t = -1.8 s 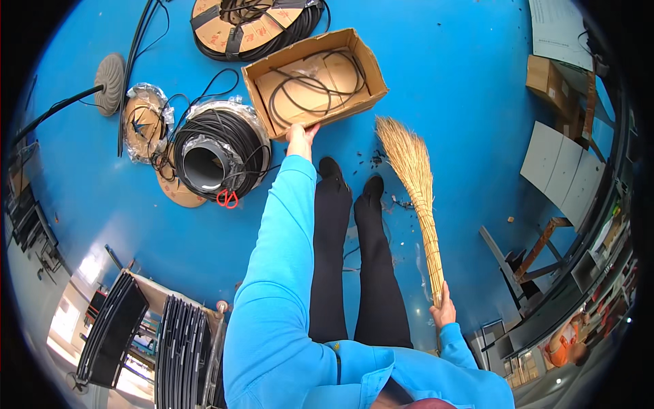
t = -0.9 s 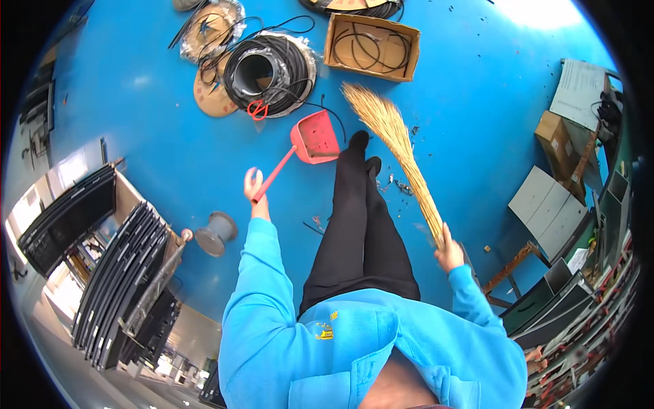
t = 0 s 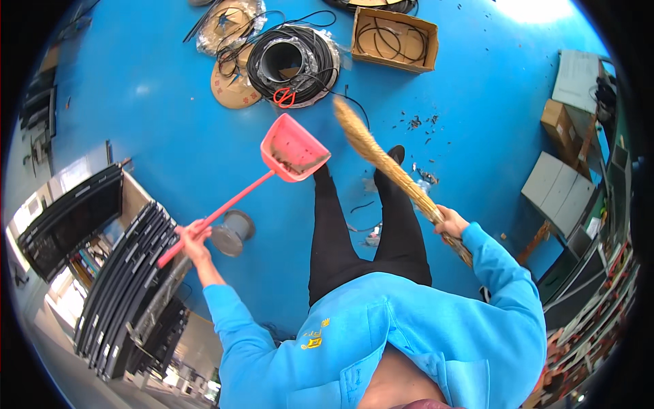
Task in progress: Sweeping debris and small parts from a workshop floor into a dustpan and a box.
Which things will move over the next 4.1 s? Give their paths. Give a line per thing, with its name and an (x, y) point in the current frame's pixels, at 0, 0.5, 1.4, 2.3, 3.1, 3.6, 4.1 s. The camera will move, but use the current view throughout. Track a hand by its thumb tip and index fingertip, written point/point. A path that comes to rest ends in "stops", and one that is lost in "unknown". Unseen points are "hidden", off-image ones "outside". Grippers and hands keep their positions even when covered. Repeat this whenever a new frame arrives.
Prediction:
straw broom: (386, 166) (357, 158) (400, 174) (439, 168) (394, 211) (349, 224) (346, 222)
pink long-handled dustpan: (291, 151) (249, 144) (288, 119) (396, 98) (435, 106) stops
long black cable: (350, 99) (350, 99) (350, 99) (350, 99) (350, 99) (400, 127) (402, 130)
left hand: (185, 225)/(198, 224) (139, 207)/(156, 212) (159, 131)/(175, 146) (350, 42)/(348, 60) (454, 91)/(455, 84) (373, 126)/(373, 121) (376, 120)/(378, 116)
right hand: (437, 231)/(429, 210) (388, 206)/(387, 187) (396, 234)/(401, 221) (423, 219)/(424, 211) (339, 259)/(351, 258) (279, 273)/(281, 271) (280, 267)/(282, 262)

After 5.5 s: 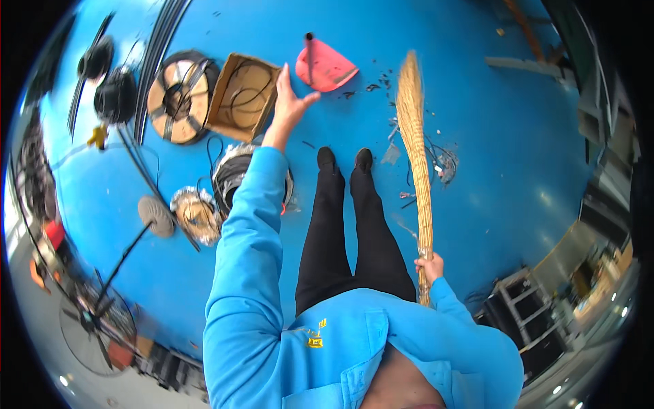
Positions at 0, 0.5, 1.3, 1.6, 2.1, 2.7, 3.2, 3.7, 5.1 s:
straw broom: (417, 153) (441, 207) (426, 207) (417, 201) (462, 192) (411, 208) (406, 264) (382, 221) (321, 225)
pink long-handled dustpan: (325, 67) (332, 74) (385, 120) (388, 120) (375, 128) (368, 125) (373, 128) (376, 125) (227, 136)
left hand: (313, 97)/(288, 70) (317, 75)/(314, 86) (424, 154)/(416, 153) (435, 164)/(425, 161) (413, 162)/(402, 164) (401, 162)/(390, 165) (395, 166)/(387, 163) (412, 171)/(406, 167) (171, 285)/(181, 287)
right hand: (420, 263)/(422, 258) (410, 261)/(413, 258) (400, 244)/(412, 234) (403, 257)/(410, 238) (440, 242)/(452, 223) (410, 278)/(417, 256) (381, 301)/(395, 292) (350, 264)/(366, 251) (384, 306)/(379, 284)

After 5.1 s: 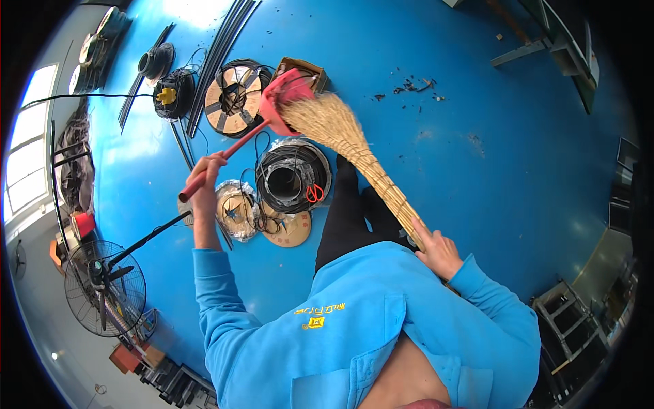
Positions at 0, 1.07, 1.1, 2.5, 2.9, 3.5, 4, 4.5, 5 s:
straw broom: (360, 155) (334, 140) (335, 140) (356, 158) (390, 158) (377, 157) (384, 138) (395, 113) (383, 84)
pink long-handled dustpan: (283, 103) (287, 84) (291, 88) (279, 78) (282, 85) (301, 102) (310, 105) (305, 83) (337, 74)
left hand: (218, 159)/(226, 166) (306, 75)/(296, 75) (302, 73)/(292, 74) (329, 150)/(323, 145) (307, 133)/(298, 133) (225, 117)/(231, 127) (201, 133)/(210, 144) (223, 119)/(228, 132) (268, 109)/(271, 118)
right hand: (423, 251)/(416, 217) (359, 209)/(367, 187) (357, 209)/(365, 186) (388, 232)/(389, 206) (410, 224)/(411, 200) (407, 188)/(402, 176) (420, 173)/(415, 158) (430, 146)/(422, 137) (410, 110)/(402, 112)

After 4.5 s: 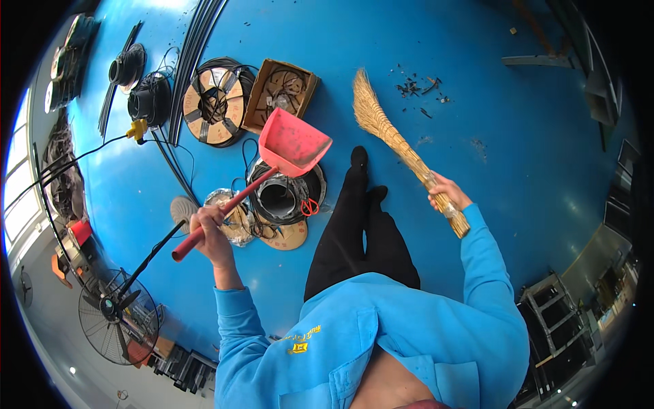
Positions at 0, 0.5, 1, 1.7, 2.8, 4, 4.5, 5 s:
straw broom: (399, 145) (386, 105) (421, 97) (447, 132) (444, 146) (451, 194) (434, 207) (420, 202)
pink long-handled dustpan: (292, 144) (333, 121) (352, 103) (371, 96) (395, 111) (336, 126) (261, 130) (260, 110)
left hand: (203, 213)/(213, 226) (253, 186)/(258, 199) (323, 139)/(326, 144) (370, 119)/(364, 122) (389, 116)/(381, 121) (214, 154)/(225, 156) (195, 163)/(199, 164) (323, 171)/(317, 167)
right hand: (434, 191)/(426, 173) (416, 142)/(405, 140) (450, 170)/(451, 141) (476, 194)/(472, 166) (456, 212)/(460, 186) (455, 259)/(463, 235) (434, 269)/(443, 247) (419, 278)/(431, 253)

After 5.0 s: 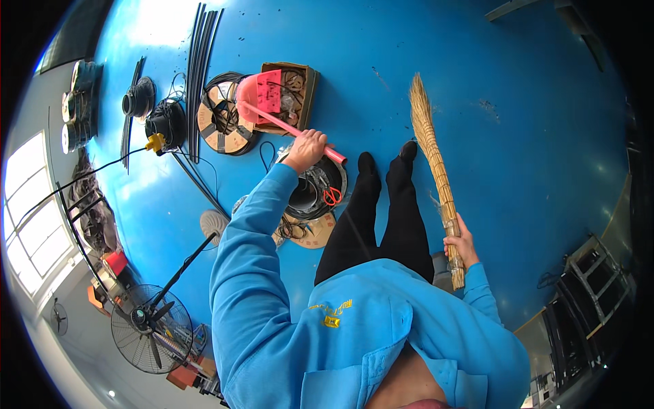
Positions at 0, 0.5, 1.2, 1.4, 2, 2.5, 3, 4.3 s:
straw broom: (433, 162) (440, 167) (412, 157) (384, 151) (356, 145) (358, 137) (354, 138) (387, 117)
pink long-handled dustpan: (260, 98) (258, 98) (294, 145) (259, 170) (239, 237) (225, 180) (264, 122) (253, 130)
left hand: (329, 144)/(322, 142) (334, 135)/(324, 134) (280, 152)/(275, 165) (245, 172)/(247, 185) (226, 238)/(233, 248) (253, 183)/(250, 190) (307, 144)/(299, 145) (301, 155)/(293, 157)
right hand: (448, 241)/(456, 214) (446, 246)/(455, 220) (462, 285)/(466, 241) (472, 290)/(468, 237) (443, 207)/(425, 164) (426, 189)/(411, 152) (413, 196)/(403, 160) (434, 186)/(430, 148)

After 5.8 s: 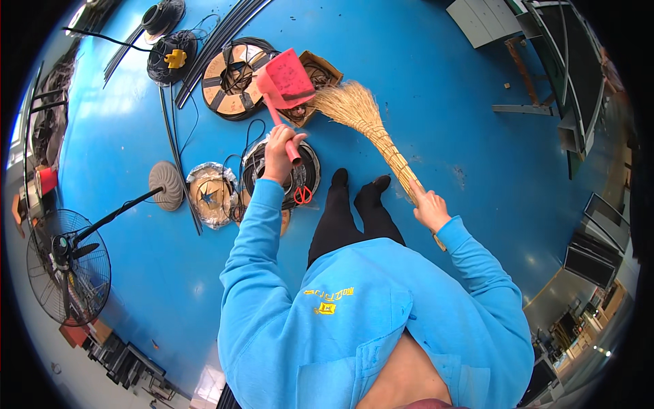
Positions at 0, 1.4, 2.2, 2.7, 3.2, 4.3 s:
straw broom: (382, 143) (436, 84) (438, 150) (457, 111) (439, 185) (433, 201)
pink long-handled dustpan: (285, 82) (321, 90) (379, 96) (390, 110) (388, 135) (393, 162)
left hand: (304, 137)/(297, 138) (237, 137)/(244, 150) (315, 121)/(320, 132) (332, 126)/(336, 133) (334, 136)/(336, 142) (356, 161)/(353, 162)
right hand: (422, 208)/(413, 179) (439, 119)/(444, 106) (473, 206)/(467, 184) (452, 147)/(459, 133) (431, 241)/(441, 224) (422, 250)/(432, 233)

